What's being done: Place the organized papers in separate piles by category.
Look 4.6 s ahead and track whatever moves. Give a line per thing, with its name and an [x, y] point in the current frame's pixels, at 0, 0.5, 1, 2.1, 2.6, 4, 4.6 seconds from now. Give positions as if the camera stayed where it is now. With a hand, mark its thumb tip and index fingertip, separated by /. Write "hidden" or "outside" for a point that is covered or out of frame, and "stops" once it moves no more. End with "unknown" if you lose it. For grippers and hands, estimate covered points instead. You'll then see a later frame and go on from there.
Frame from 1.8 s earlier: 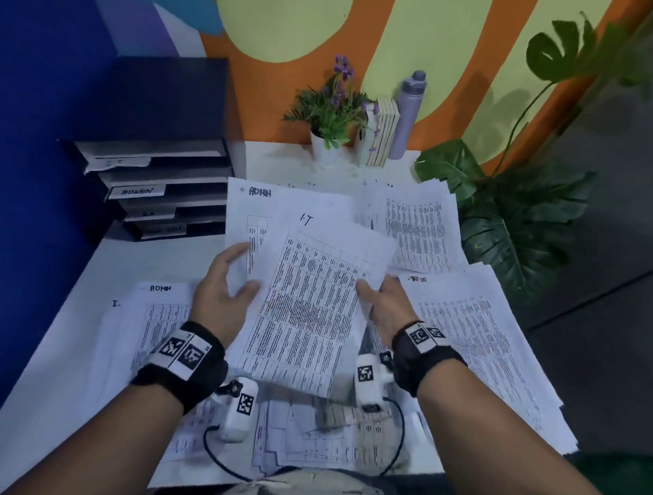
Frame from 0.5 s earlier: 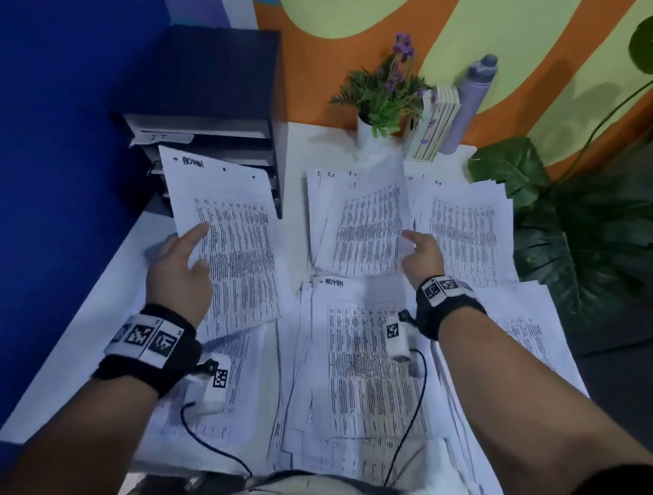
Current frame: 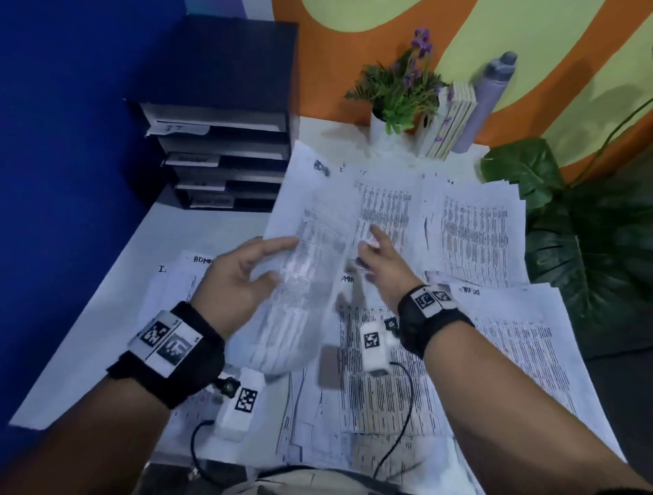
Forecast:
ADMIN sheet with printed table: [298, 265] [371, 349] [373, 347] [373, 347] [373, 347] hidden hidden
ADMIN sheet with printed table: [199, 306] [199, 306] [143, 363] [198, 329] [211, 331] [362, 358] [362, 358]
bunch of HR sheets: hidden hidden hidden hidden [176, 297] [231, 367] [247, 348]
left hand: [279, 274]/[297, 242] [247, 321]/[239, 289] [200, 368]/[161, 318] [169, 336]/[155, 315] [182, 334]/[176, 316] [183, 341]/[180, 322] [182, 322]/[182, 320]
right hand: [357, 244]/[371, 227] [409, 326]/[431, 285] [268, 328]/[282, 322] [297, 319]/[300, 322] [301, 328]/[297, 316] [282, 323]/[288, 322] [292, 307]/[302, 312]

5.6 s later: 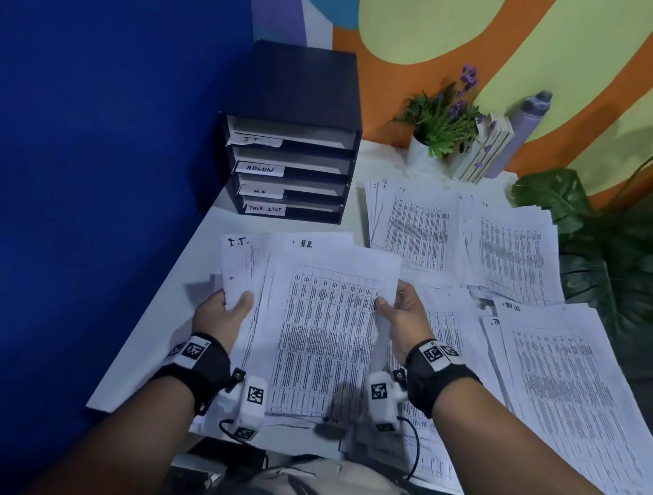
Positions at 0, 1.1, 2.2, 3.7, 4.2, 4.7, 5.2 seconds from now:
bunch of HR sheets: [321, 335] [374, 248] [410, 243] [507, 259] stops
bunch of faintly printed IT sheets: hidden hidden hidden [307, 321] [303, 331] [304, 323] [391, 246]
left hand: [249, 293]/[249, 299] [318, 242]/[310, 237] [375, 238]/[361, 199] [259, 327]/[260, 318] [233, 320]/[230, 310] [260, 320]/[256, 294] [259, 318]/[242, 292]
right hand: [376, 303]/[381, 289] [434, 300]/[433, 287] [441, 269]/[452, 236] [362, 307]/[358, 305] [367, 314]/[374, 315] [354, 301]/[349, 288] [430, 283]/[439, 270]

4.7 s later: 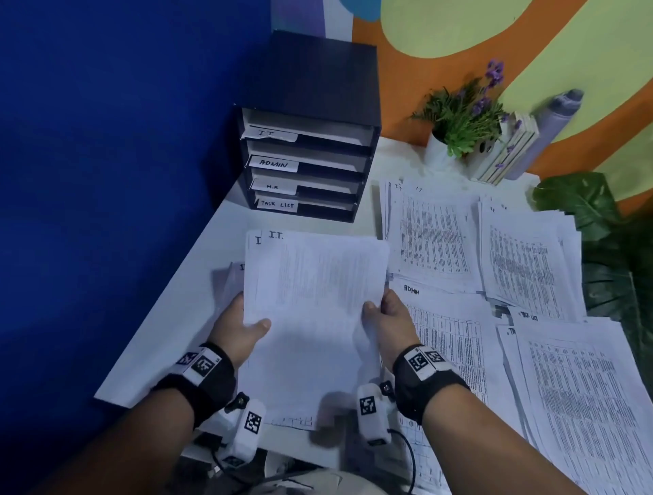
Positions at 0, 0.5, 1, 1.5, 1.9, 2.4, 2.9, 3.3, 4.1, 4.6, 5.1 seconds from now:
bunch of faintly printed IT sheets: [313, 325] [405, 248] [443, 232] [435, 238] [435, 238] [435, 238] [435, 238] hidden hidden hidden hidden
bunch of IT letter sheets: hidden [295, 333] [295, 333] [300, 331] [320, 307] [320, 303] [343, 291] [445, 244] [441, 233] stops
bunch of ADMIN sheets: hidden hidden hidden hidden hidden hidden [294, 350] [294, 350] [297, 347] [315, 340] [314, 338]
left hand: [269, 319]/[265, 292] [268, 316]/[252, 289] [273, 349]/[233, 307] [273, 345]/[234, 309] [263, 320]/[259, 317] [248, 311]/[250, 305] [286, 312]/[281, 280] [270, 337]/[240, 298] [245, 331]/[238, 312] [241, 320]/[238, 319] [232, 317]/[239, 313]
right hand: [365, 304]/[361, 290] [445, 288]/[455, 275] [492, 257]/[500, 235] [346, 330]/[351, 323] [373, 317]/[366, 304] [375, 324]/[367, 318] [407, 307]/[401, 282] [494, 271]/[493, 250] [356, 314]/[357, 305] [363, 320]/[364, 317] [366, 320]/[358, 302]

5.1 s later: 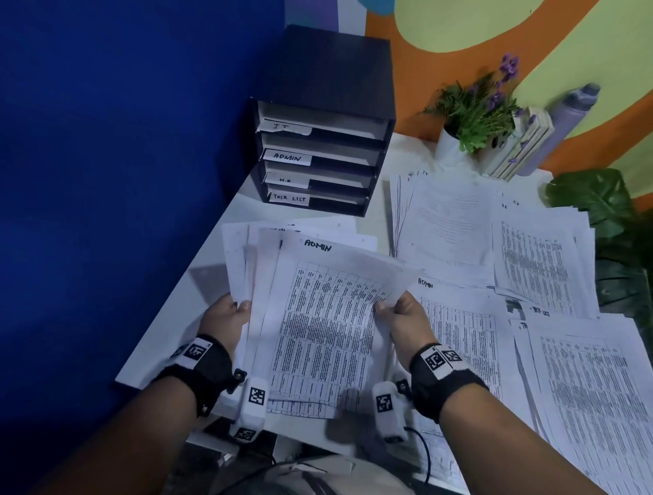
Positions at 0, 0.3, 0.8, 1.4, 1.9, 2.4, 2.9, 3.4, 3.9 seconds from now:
bunch of ADMIN sheets: [329, 327] [338, 321] [364, 314] [442, 355] [468, 354] stops
bunch of TASK LIST sheets: [250, 276] [259, 262] [291, 271] [341, 254] [413, 256] [570, 364] [598, 393] stops
bunch of TASK LIST sheets: hidden hidden hidden [327, 326] [327, 326] [327, 326] [327, 326] [307, 349] [309, 349]
left hand: [247, 306]/[254, 303] [258, 291]/[262, 296] [276, 284]/[279, 291] [293, 243]/[292, 252] [364, 254]/[377, 256] [425, 353]/[423, 320] [354, 321]/[340, 283] [263, 350]/[233, 299] [258, 321]/[243, 320]
right hand: [378, 311]/[371, 293] [390, 301]/[387, 287] [419, 310]/[427, 301] [506, 351]/[512, 326] [474, 277]/[480, 262] [649, 400]/[644, 398] [481, 323]/[468, 313] [355, 326]/[352, 333] [351, 317]/[360, 323]

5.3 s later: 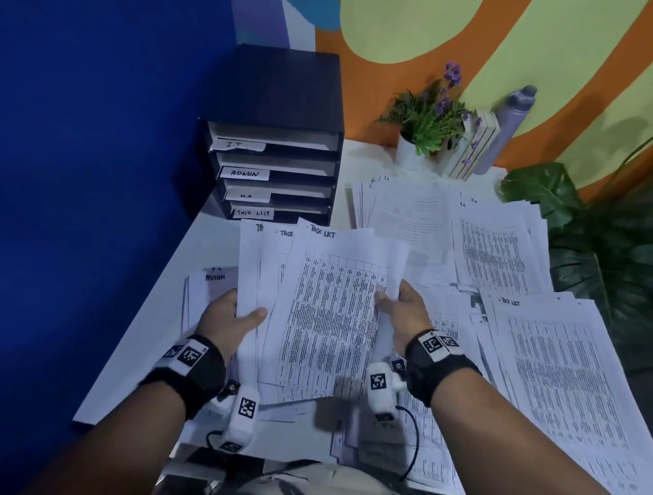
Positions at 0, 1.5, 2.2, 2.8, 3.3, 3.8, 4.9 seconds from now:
bunch of TASK LIST sheets: [326, 314] [530, 354] [551, 374] stops
ADMIN sheet with printed table: [209, 306] [209, 306] [209, 306] [262, 339] [288, 332] [300, 310] [343, 361]
thick bunch of IT documents: hidden hidden hidden hidden [215, 339] [222, 319] [268, 295]
left hand: [265, 307]/[262, 295] [401, 356]/[395, 327] [262, 330]/[236, 304] [198, 350]/[199, 343] [202, 345]/[196, 348] [236, 330]/[230, 313] [264, 324]/[252, 316]
right hand: [375, 296]/[378, 291] [590, 353]/[588, 347] [386, 317]/[378, 309] [314, 336]/[314, 342] [323, 328]/[326, 327] [340, 320]/[340, 308] [392, 363]/[387, 349]

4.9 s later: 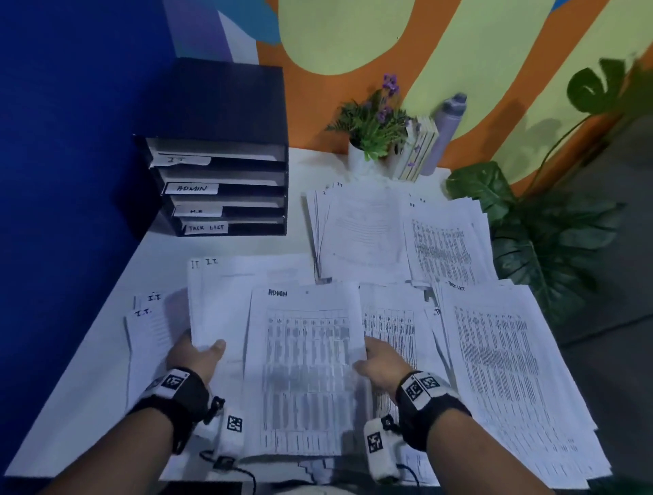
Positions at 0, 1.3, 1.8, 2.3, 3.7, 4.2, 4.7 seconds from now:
ADMIN sheet with printed table: [306, 369] [391, 328] stops
thick bunch of IT documents: [225, 311] [275, 284] [269, 309] [265, 320] [256, 343] [243, 349] [247, 321]
left hand: [221, 342]/[209, 334] [232, 293]/[214, 286] [186, 321]/[176, 322] [180, 351]/[152, 311] [195, 350]/[188, 343] [196, 350]/[188, 335] [190, 333]/[180, 291]
right hand: [354, 365]/[348, 352] [334, 292]/[349, 268] [319, 304]/[334, 304] [318, 315]/[323, 315] [308, 336]/[308, 331] [300, 342]/[305, 336] [288, 318]/[301, 298]

